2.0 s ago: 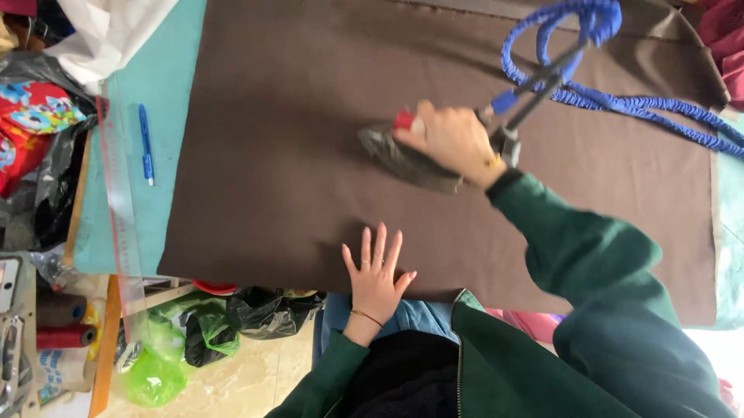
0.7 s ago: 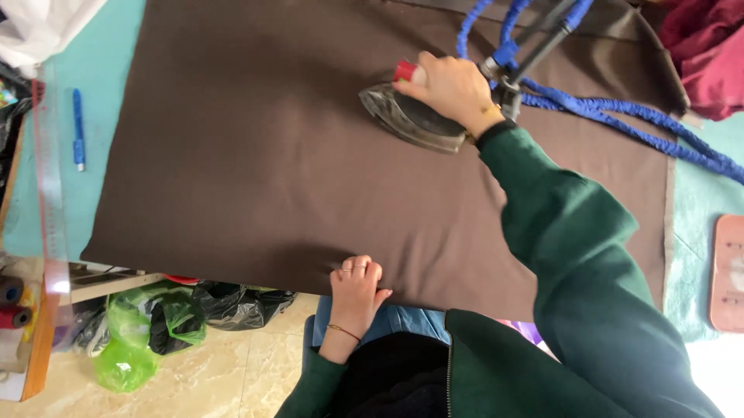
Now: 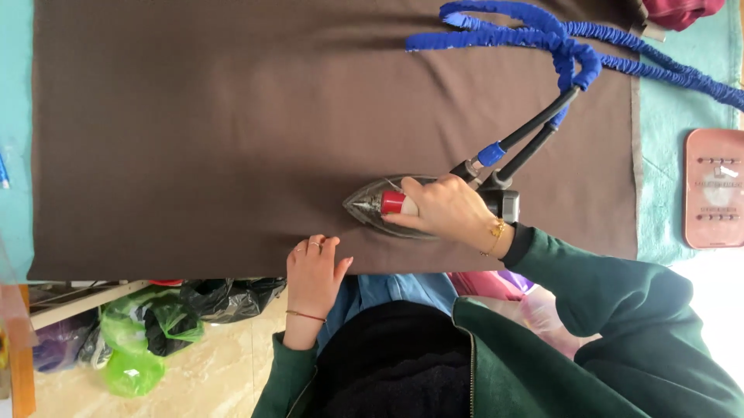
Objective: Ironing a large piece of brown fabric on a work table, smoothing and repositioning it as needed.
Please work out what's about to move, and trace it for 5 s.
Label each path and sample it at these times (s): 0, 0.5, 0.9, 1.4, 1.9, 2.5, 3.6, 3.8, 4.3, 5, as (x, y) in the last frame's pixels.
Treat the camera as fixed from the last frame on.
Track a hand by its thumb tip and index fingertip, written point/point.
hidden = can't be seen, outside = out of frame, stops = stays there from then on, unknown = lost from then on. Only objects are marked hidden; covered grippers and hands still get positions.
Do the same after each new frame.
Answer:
steam iron with blue hose: (416, 207) (416, 210) (431, 231) (577, 211) (595, 184) (608, 212) (603, 183) (618, 215) (559, 158) (539, 210)
left hand: (350, 258)/(336, 243) (346, 270)/(331, 249) (359, 253)/(343, 224) (402, 254)/(402, 215) (420, 250)/(421, 208) (422, 248)/(422, 205) (417, 251)/(417, 209) (419, 251)/(421, 208) (420, 249)/(423, 208) (414, 224)/(400, 186)
right hand: (389, 222)/(415, 198) (392, 222)/(409, 197) (398, 249)/(422, 223) (551, 236)/(578, 205) (569, 199)/(609, 172) (576, 226)/(616, 210) (581, 187)/(613, 168) (595, 229)/(631, 215) (529, 145)/(569, 136) (507, 235)/(531, 202)

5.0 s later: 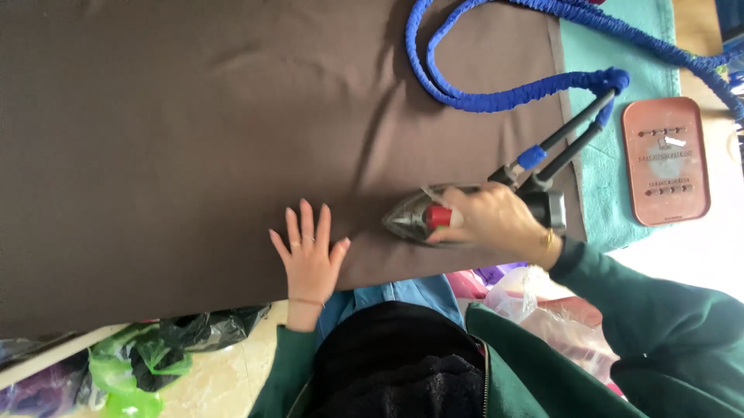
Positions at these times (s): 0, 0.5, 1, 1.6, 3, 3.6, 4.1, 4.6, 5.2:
steam iron with blue hose: (460, 216) (452, 222) (369, 237) (529, 210) (619, 205) (678, 194) (662, 193) stops
left hand: (348, 242)/(327, 207) (316, 230)/(291, 200) (233, 234)/(205, 212) (249, 233)/(214, 211) (221, 256)/(185, 238) (173, 268)/(139, 262) (179, 277)/(142, 267) stops
right hand: (431, 245)/(454, 207) (423, 248)/(449, 216) (332, 268)/(347, 237) (507, 240)/(534, 211) (652, 195)/(621, 182) (659, 186)/(690, 160) (559, 105)/(539, 89) (522, 61)/(527, 46) (431, 53)/(427, 38)

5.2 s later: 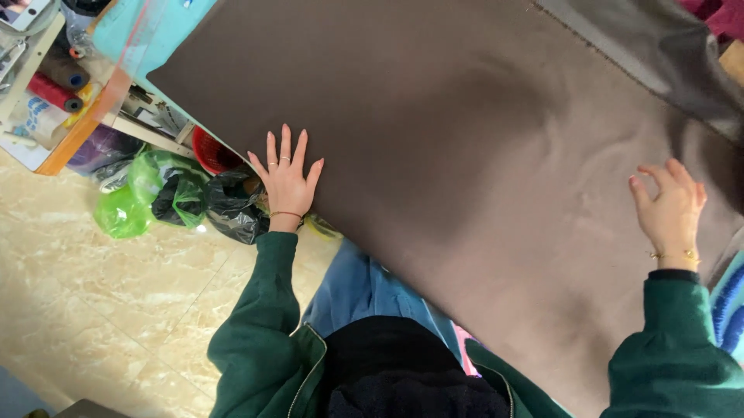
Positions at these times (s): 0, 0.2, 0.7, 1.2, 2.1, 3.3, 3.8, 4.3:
large brown fabric: (482, 157) (482, 157) (482, 157) (482, 157) (482, 157) (474, 138) (473, 151) (473, 161)
left hand: (320, 159)/(305, 130) (321, 160)/(304, 131) (316, 159)/(300, 127) (230, 90)/(208, 63) (272, 48)/(256, 20) outside (385, 124)/(393, 127) outside
right hand: (632, 180)/(639, 168) (638, 206)/(643, 194) (550, 221)/(553, 208) (455, 211)/(463, 203) (467, 219)/(476, 215) (471, 198)/(475, 191) (424, 178)/(468, 125) (436, 203)/(429, 167)

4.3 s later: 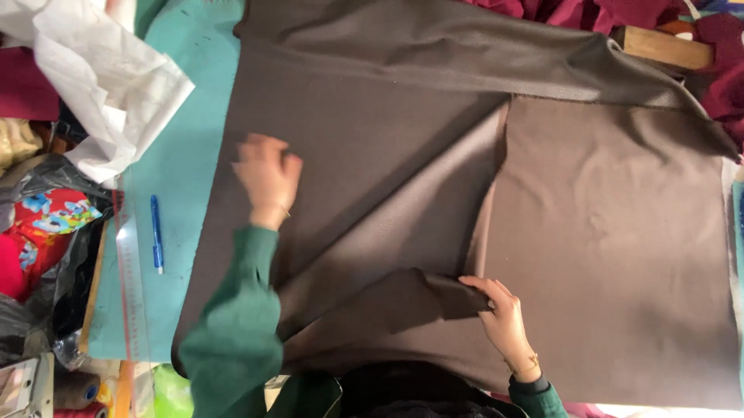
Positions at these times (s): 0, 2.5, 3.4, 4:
large brown fabric: (465, 209) (457, 187) (539, 236) (535, 244)
left hand: (292, 160)/(284, 148) (443, 254)/(444, 266) (442, 263)/(452, 252) (441, 254)/(449, 249)
right hand: (488, 309)/(462, 282) (472, 252)/(463, 241) (463, 271)/(466, 266) (443, 269)/(447, 263)

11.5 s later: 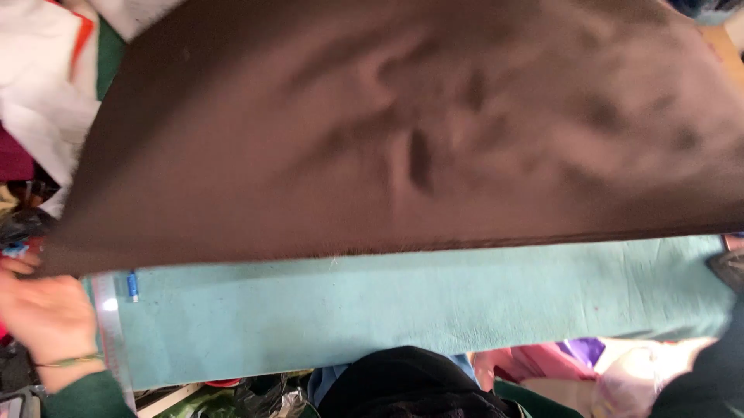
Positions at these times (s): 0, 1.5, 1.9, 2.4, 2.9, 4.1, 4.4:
large brown fabric: (401, 134) (406, 206) (409, 196) (410, 188) (408, 178) (384, 200) (379, 200)
left hand: (19, 268)/(23, 260) (159, 348)/(143, 337) (377, 265)/(375, 238) (215, 211)/(192, 208) (295, 152)/(286, 130) (169, 333)/(144, 331) (160, 328)/(150, 335)

